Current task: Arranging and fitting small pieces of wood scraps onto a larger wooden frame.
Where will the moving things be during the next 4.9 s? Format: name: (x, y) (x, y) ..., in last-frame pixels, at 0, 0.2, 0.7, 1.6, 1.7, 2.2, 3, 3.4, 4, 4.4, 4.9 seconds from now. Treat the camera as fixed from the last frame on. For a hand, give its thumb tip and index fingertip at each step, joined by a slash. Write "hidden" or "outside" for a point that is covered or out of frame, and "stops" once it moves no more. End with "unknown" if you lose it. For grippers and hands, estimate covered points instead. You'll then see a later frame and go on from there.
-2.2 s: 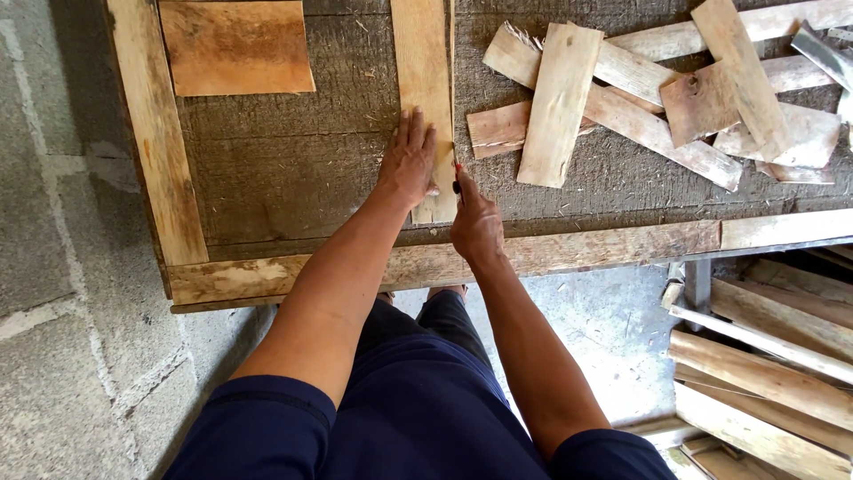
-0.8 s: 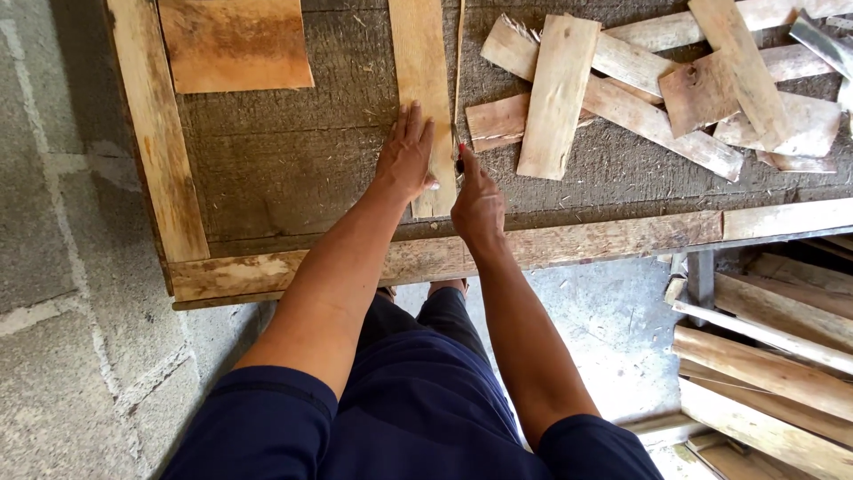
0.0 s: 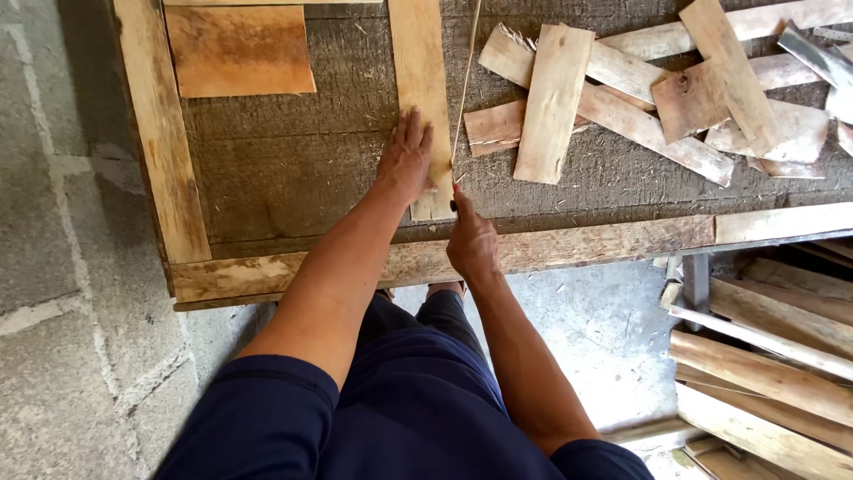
red utility knife: (456, 191) (460, 194) (483, 184) (491, 177) (496, 186) (560, 212) (509, 190) (482, 179) (492, 185) (505, 186) (465, 138)
long tan wood slat: (420, 91) (420, 91) (420, 91) (420, 91) (420, 91) (420, 91) (420, 91) (429, 118) (431, 119) (489, 90) (340, 152)
thin wood sliver: (467, 73) (467, 73) (467, 73) (435, 92) (452, 107) (639, 203) hidden hidden hidden hidden hidden
left hand: (432, 191)/(429, 120) (435, 187)/(430, 114) (435, 189)/(427, 114) (425, 167)/(411, 168) (417, 160)/(412, 167) (504, 243)/(502, 244) (413, 215)/(398, 208) (418, 208)/(406, 203) (427, 202)/(427, 209) (449, 178)/(431, 175) (343, 160)/(338, 158)
right hand: (461, 214)/(460, 196) (465, 222)/(461, 191) (487, 208)/(488, 178) (474, 208)/(472, 197) (479, 218)/(477, 204) (541, 223)/(532, 220) (586, 225)/(574, 221) (444, 223)/(462, 185) (449, 216)/(472, 188) (480, 203)/(485, 192) (446, 199)/(451, 159)

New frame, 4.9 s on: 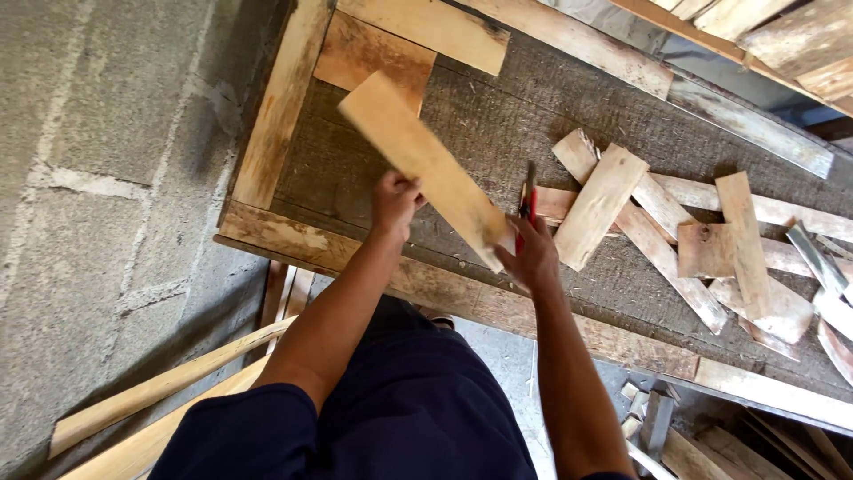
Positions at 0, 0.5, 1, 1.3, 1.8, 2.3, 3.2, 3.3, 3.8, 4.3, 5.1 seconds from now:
red utility knife: (530, 200) (446, 137) (449, 108) (449, 109) (450, 108) (446, 110) (446, 113) (447, 112) (506, 129) (564, 204) (404, 109)
long tan wood slat: (429, 169) (365, 145) (368, 127) (374, 125) (375, 126) (374, 124) (376, 126) (376, 125) (424, 106) (531, 152) (532, 140)
left hand: (419, 178)/(415, 175) (372, 166)/(368, 163) (281, 118)/(278, 104) (291, 126)/(295, 103) (294, 128)/(294, 103) (299, 133)/(294, 102) (301, 133)/(295, 100) (303, 132)/(294, 100) (304, 128)/(285, 84) (341, 131)/(345, 97) (386, 122)/(396, 96)
right hand: (495, 242)/(511, 212) (425, 210)/(440, 153) (431, 180)/(441, 127) (432, 182)/(441, 125) (434, 179)/(442, 125) (430, 181)/(440, 125) (433, 179)/(442, 127) (432, 178)/(443, 129) (451, 189)/(478, 142) (495, 209)/(539, 212) (401, 147)/(416, 107)

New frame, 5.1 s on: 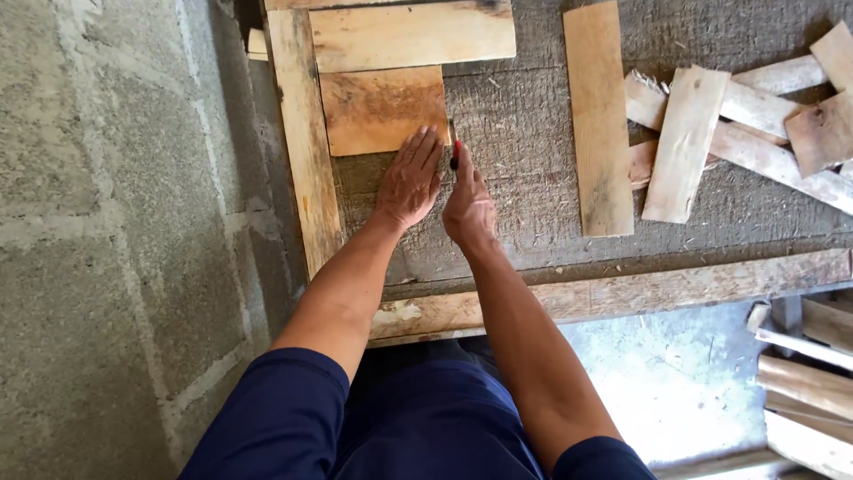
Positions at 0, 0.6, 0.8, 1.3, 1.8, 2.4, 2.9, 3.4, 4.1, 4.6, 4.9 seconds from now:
red utility knife: (454, 151) (450, 149) (448, 149) (446, 150) (448, 151) (448, 154) (446, 153) (445, 153) (476, 208) (527, 225) (527, 230)
left hand: (440, 171)/(439, 139) (436, 168)/(436, 137) (435, 166)/(435, 136) (434, 166)/(432, 133) (434, 164)/(431, 135) (434, 165)/(431, 133) (433, 166)/(432, 133) (434, 167)/(431, 134) (428, 159)/(432, 139) (405, 146)/(399, 93) (393, 137)/(402, 108)
right hand: (466, 191)/(467, 143) (457, 187)/(463, 143) (457, 177)/(459, 146) (449, 180)/(452, 153) (444, 182)/(455, 152) (440, 183)/(455, 153) (440, 182)/(453, 149) (443, 184)/(455, 151) (476, 227)/(484, 190) (520, 244)/(539, 216) (521, 249)/(541, 221)

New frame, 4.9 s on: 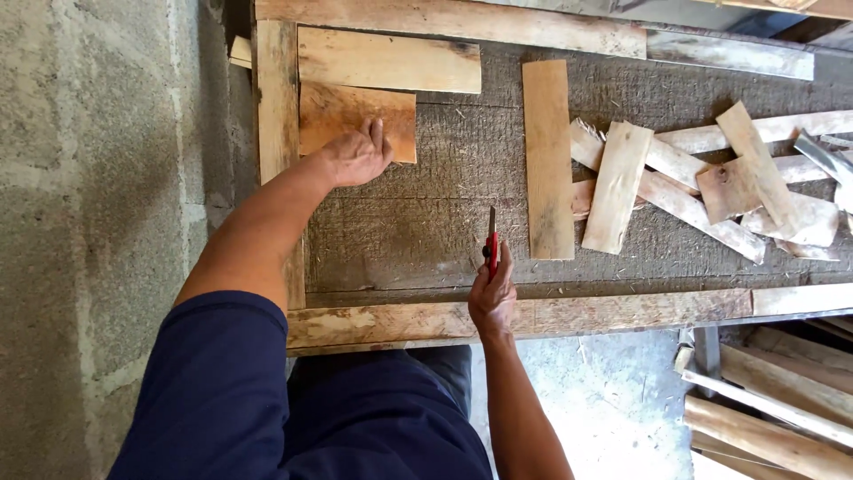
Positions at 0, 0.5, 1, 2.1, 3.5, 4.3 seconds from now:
red utility knife: (492, 249) (505, 243) (477, 207) (452, 185) (457, 182) (457, 203)
short wide orange-brown wood piece: (357, 124) (396, 118) (397, 186) stops
left hand: (371, 155)/(381, 129) (427, 119)/(412, 118) (418, 156)/(421, 154) (437, 228)/(437, 165) stops
right hand: (486, 267)/(505, 241) (496, 264)/(507, 246) (479, 228)/(486, 194) (460, 210)/(458, 176) (469, 196)/(457, 173) (465, 214)/(454, 189)

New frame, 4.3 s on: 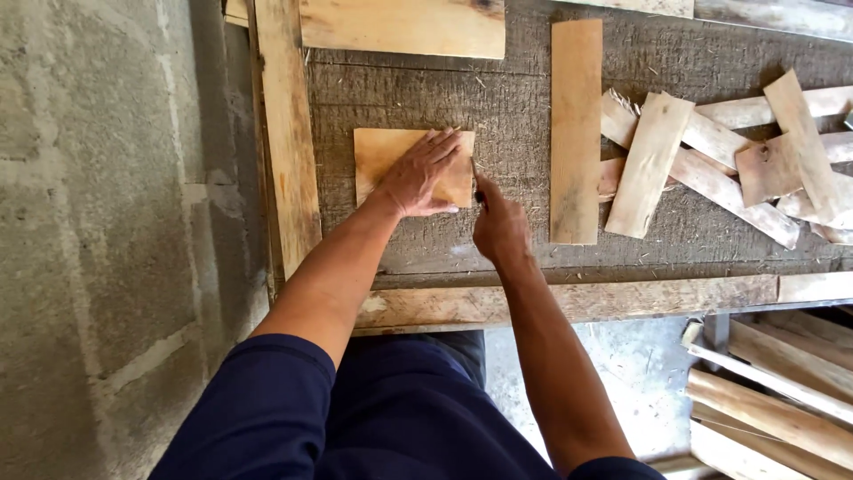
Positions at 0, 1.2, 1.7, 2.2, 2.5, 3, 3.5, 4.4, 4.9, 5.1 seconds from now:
red utility knife: (477, 188) (480, 160) (480, 161) (483, 163) (483, 193) (486, 169) (480, 162) (485, 165) (481, 160) (487, 168)
right hand: (485, 200)/(475, 173) (480, 182)/(484, 150) (481, 183)/(484, 151) (488, 184)/(480, 155) (495, 210)/(483, 186) (487, 183)/(488, 155) (488, 180)/(483, 149) (482, 184)/(492, 150) (489, 175)/(482, 150) (486, 187)/(482, 151)

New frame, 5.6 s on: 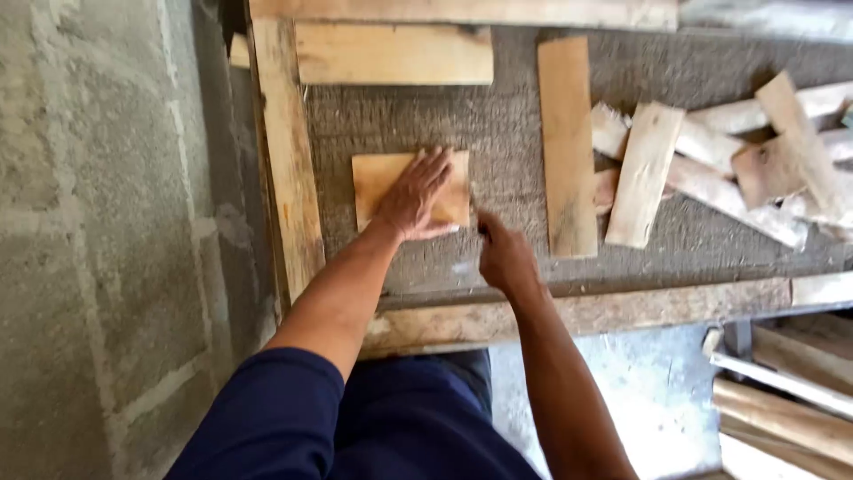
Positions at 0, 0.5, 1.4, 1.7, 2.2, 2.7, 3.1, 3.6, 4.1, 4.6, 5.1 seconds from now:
red utility knife: (478, 219) (474, 183) (483, 188) (531, 226) (529, 273) stops
short wide orange-brown wood piece: (411, 191) (411, 191) (411, 191) (419, 188) (473, 252) (532, 303) (484, 299) (473, 280) (451, 242) (455, 230) (467, 223)
left hand: (457, 227)/(450, 157) (455, 224)/(451, 159) (459, 225)/(453, 160) (465, 233)/(454, 149) (497, 295)/(498, 203) (553, 352)/(531, 237) (524, 317)/(512, 222) (512, 340)/(541, 295) (404, 252)/(404, 225) (327, 256)/(310, 227) (321, 156)/(293, 129)
right hand: (492, 231)/(485, 209) (475, 199)/(479, 167) (491, 213)/(486, 179) (521, 265)/(534, 213) (532, 205)/(530, 216) (553, 227)/(518, 223) (663, 315)/(659, 316) (539, 267)/(519, 279) (516, 244)/(512, 229) (520, 229)/(529, 172) (525, 224)/(540, 177)

